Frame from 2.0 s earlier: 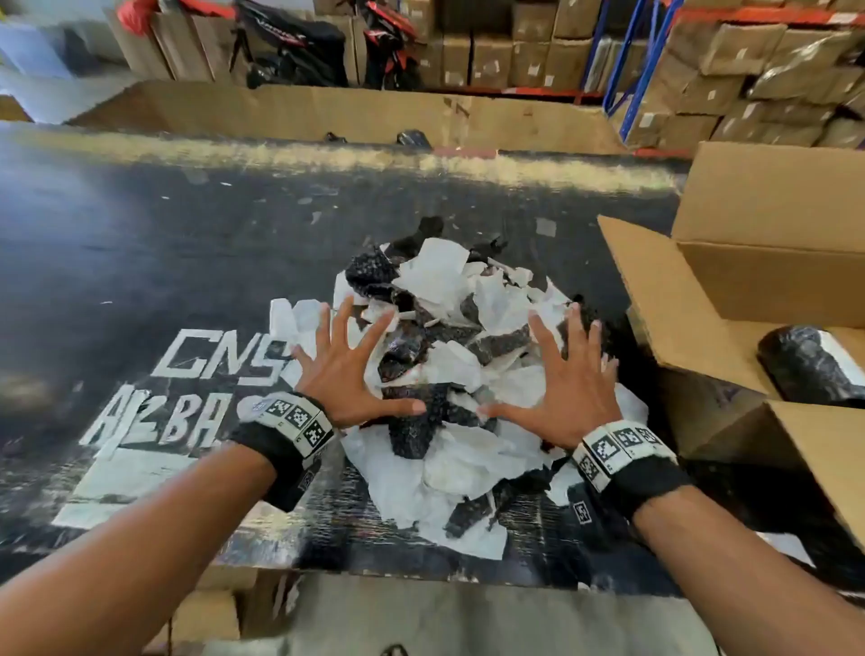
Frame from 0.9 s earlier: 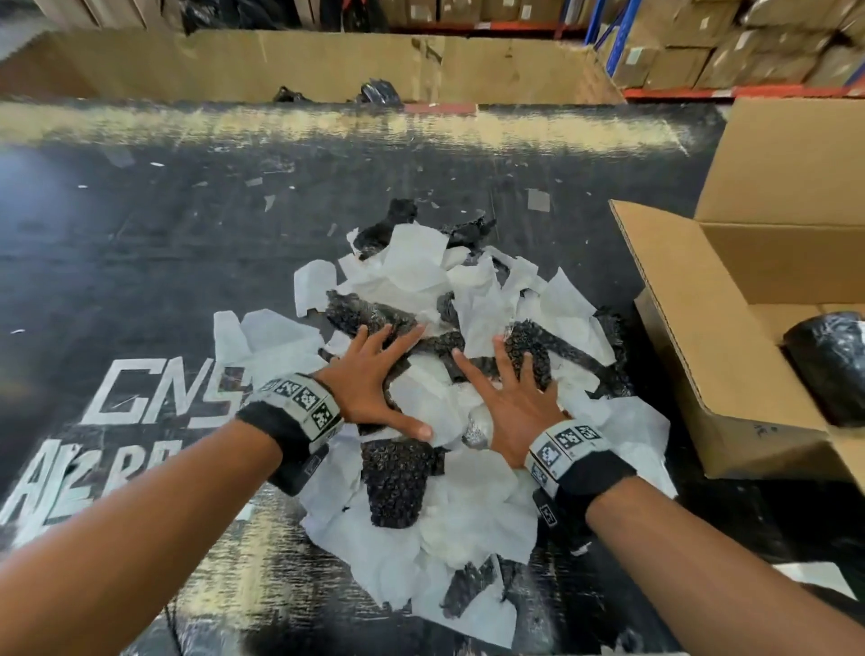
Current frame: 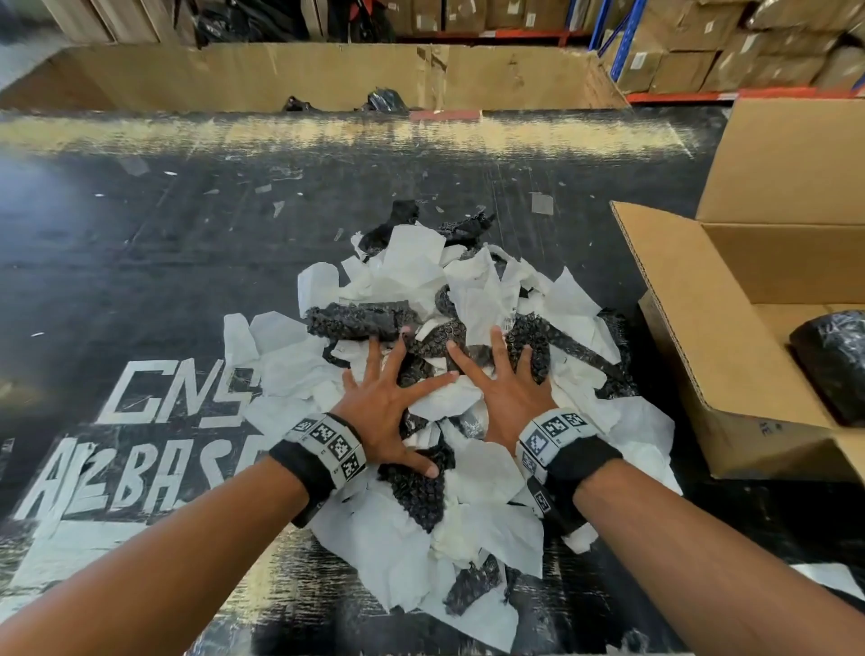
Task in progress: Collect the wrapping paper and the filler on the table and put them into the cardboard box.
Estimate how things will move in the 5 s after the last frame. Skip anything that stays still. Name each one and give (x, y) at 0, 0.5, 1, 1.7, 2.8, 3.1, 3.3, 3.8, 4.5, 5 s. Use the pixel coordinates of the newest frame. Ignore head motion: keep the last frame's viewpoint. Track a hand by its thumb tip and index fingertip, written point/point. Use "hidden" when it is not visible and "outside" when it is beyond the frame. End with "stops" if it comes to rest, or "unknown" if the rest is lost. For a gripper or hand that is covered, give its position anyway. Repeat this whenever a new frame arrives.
bunch of white paper and black bubble wrap: (449, 390) (449, 391) (449, 389) (442, 343) outside outside outside outside outside outside
left hand: (440, 471)/(451, 370) (447, 453)/(453, 382) (432, 437)/(443, 403) (414, 391)/(440, 343) outside outside outside outside outside/(817, 297) outside/(800, 266)
right hand: (466, 440)/(455, 346) (465, 433)/(458, 363) (467, 419)/(462, 360) (464, 387)/(460, 307) outside outside outside outside outside outside

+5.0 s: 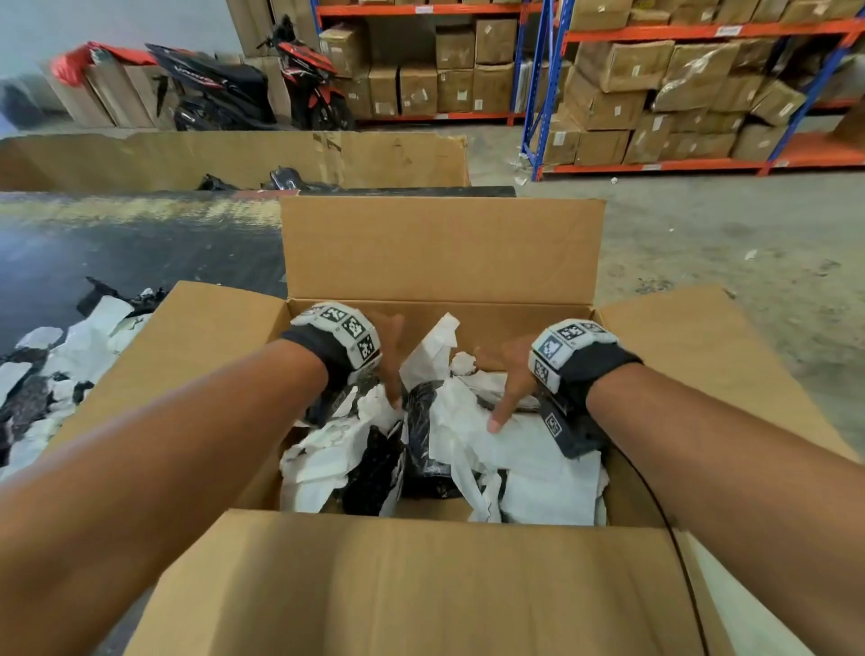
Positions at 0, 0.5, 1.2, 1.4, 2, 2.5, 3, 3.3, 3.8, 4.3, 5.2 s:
bunch of white paper and black bubble wrap: (453, 440) (456, 449) (425, 417) stops
bunch of white paper and black bubble wrap: hidden hidden hidden hidden (106, 341) (106, 341) (106, 341) (106, 341) (79, 343) (130, 334) (136, 366)
left hand: (410, 410)/(403, 337) (401, 463)/(416, 373) (387, 439)/(373, 321) (236, 542)/(213, 403) outside outside outside/(25, 423) (5, 391)/(16, 346) (2, 378)/(25, 312) (65, 369)/(121, 290) (80, 381)/(117, 345)
right hand: (490, 421)/(479, 349) (477, 435)/(475, 377) (406, 429)/(436, 317) (242, 549)/(286, 404) outside (45, 507)/(134, 401) (24, 461)/(75, 396) (60, 405)/(148, 359) (5, 376)/(97, 314) (58, 359)/(126, 290) (109, 370)/(119, 357)

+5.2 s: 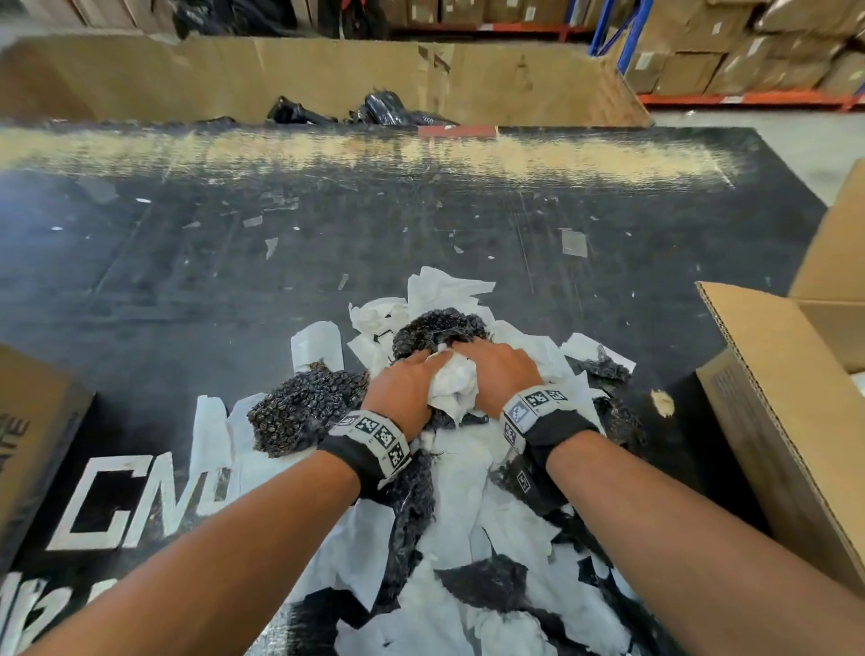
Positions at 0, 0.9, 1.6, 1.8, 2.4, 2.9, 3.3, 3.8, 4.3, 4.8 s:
bunch of white paper and black bubble wrap: (446, 368) (446, 307) (442, 392) (457, 376) (497, 439) hidden hidden hidden outside outside
left hand: (420, 396)/(450, 348) (444, 365)/(446, 282) (430, 434)/(450, 354) (433, 413)/(465, 332) (475, 484)/(523, 382) unknown
right hand: (458, 382)/(455, 363) (467, 342)/(456, 274) (477, 413)/(459, 337) (500, 402)/(478, 313) (524, 456)/(533, 330) unknown

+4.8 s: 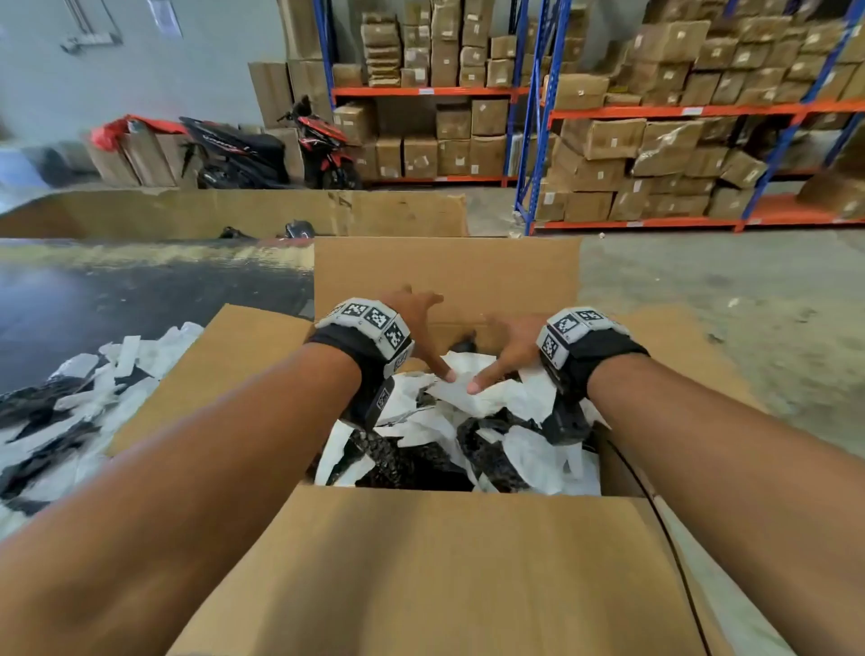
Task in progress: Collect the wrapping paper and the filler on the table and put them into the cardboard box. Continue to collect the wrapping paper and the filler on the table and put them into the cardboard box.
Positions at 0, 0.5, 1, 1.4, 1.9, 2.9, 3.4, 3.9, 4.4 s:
bunch of white paper and black bubble wrap: (459, 419) (457, 427) (446, 430) (434, 417) stops
bunch of white paper and black bubble wrap: (61, 426) (61, 426) (61, 426) (61, 426) (61, 426) (143, 464) (136, 450) (167, 448) (183, 462)
left hand: (454, 384)/(439, 298) (408, 467)/(441, 376) (399, 468)/(419, 379) (428, 396)/(433, 341) (326, 380)/(337, 311) outside/(51, 561) outside (51, 465)/(70, 413) (30, 406)/(20, 388)
right hand: (473, 385)/(468, 339) (500, 457)/(466, 381) (486, 445)/(470, 380) (454, 371)/(464, 346) (351, 339)/(367, 289) (64, 626)/(128, 529) (69, 460)/(109, 423) (83, 457)/(135, 413) (157, 384)/(235, 361)

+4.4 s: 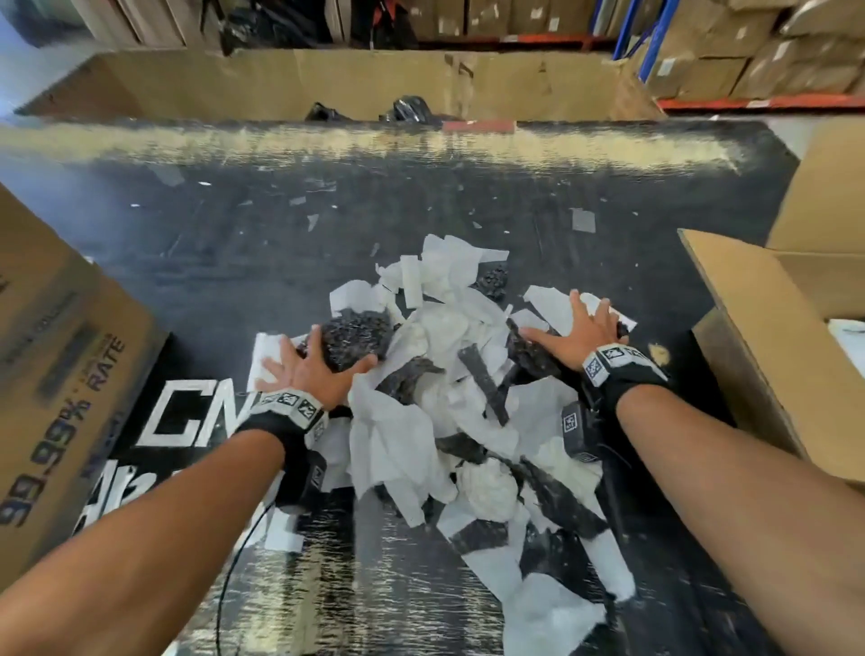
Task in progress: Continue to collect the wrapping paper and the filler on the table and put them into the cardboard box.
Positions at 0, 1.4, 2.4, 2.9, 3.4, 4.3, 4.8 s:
bunch of white paper and black bubble wrap: (446, 399) (453, 394) (452, 410) (450, 404) (453, 405) (450, 383) (446, 369)
left hand: (376, 356)/(319, 327) (449, 333)/(441, 279) (439, 480)/(431, 389) (440, 480)/(431, 393) (442, 481)/(429, 393) (417, 438)/(412, 324) (431, 435)/(444, 333)
right hand: (519, 329)/(572, 296) (500, 316)/(515, 277) (530, 559)/(514, 411) (528, 557)/(510, 415) (571, 597)/(557, 448) (547, 481)/(522, 345) (486, 403)/(440, 310)

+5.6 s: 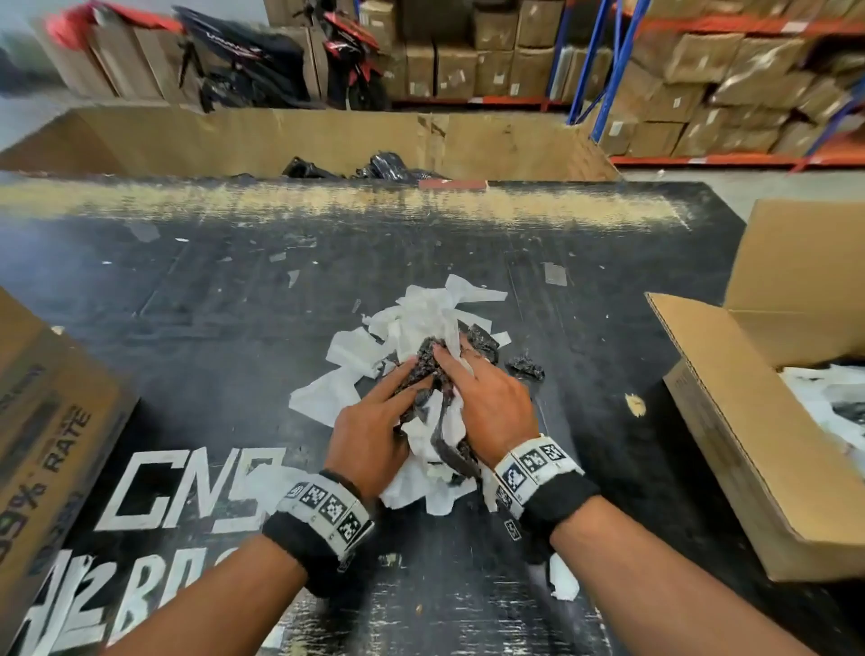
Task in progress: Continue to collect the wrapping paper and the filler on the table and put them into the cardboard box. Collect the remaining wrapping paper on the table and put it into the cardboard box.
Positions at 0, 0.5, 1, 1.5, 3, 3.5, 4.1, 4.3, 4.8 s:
bunch of white paper and black bubble wrap: (430, 399) (455, 411) (804, 616) hidden outside outside outside outside outside
left hand: (409, 426)/(433, 378) (416, 428)/(455, 379) (683, 587)/(800, 533) unknown
right hand: (468, 393)/(438, 347) (529, 401)/(471, 338) (809, 523)/(776, 431) unknown

